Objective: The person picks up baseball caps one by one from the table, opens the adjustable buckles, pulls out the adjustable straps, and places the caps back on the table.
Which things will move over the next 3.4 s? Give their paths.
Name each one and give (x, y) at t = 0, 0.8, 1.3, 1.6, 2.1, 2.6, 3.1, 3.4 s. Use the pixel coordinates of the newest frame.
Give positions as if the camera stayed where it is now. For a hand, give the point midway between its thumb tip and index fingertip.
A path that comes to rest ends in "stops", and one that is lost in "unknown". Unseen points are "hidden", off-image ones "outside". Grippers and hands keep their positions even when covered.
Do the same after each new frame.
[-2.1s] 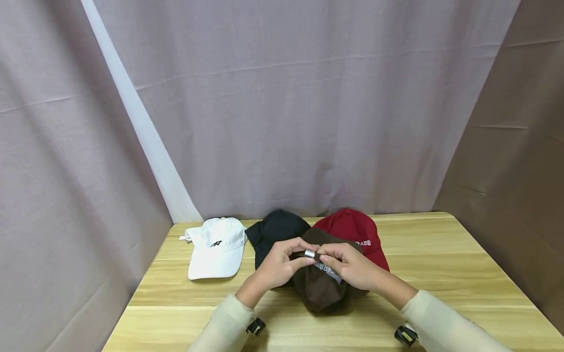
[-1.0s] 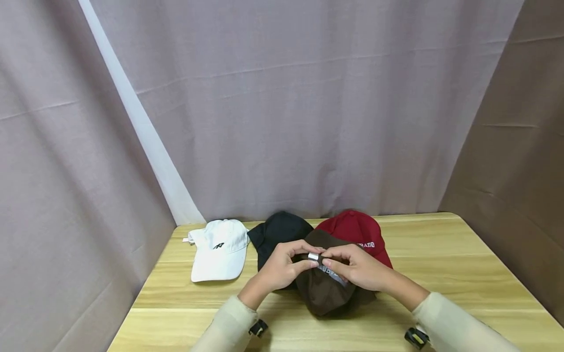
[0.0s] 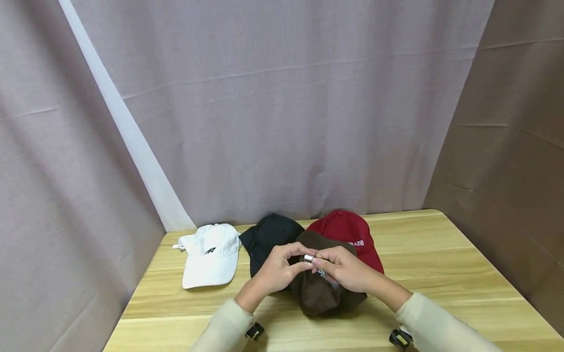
left hand: (324, 260) (318, 256) (317, 252) (315, 253) (315, 256) (313, 260) (309, 258) (308, 257)
right hand: (323, 267) (323, 263) (326, 248) (324, 256) (322, 284) (325, 289) (327, 274) (338, 259)

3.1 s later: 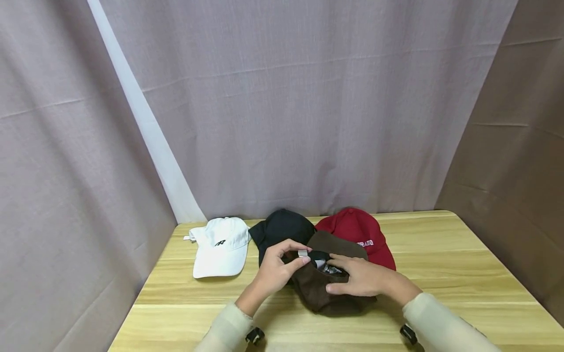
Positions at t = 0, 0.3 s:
right hand: (336, 271) (347, 256)

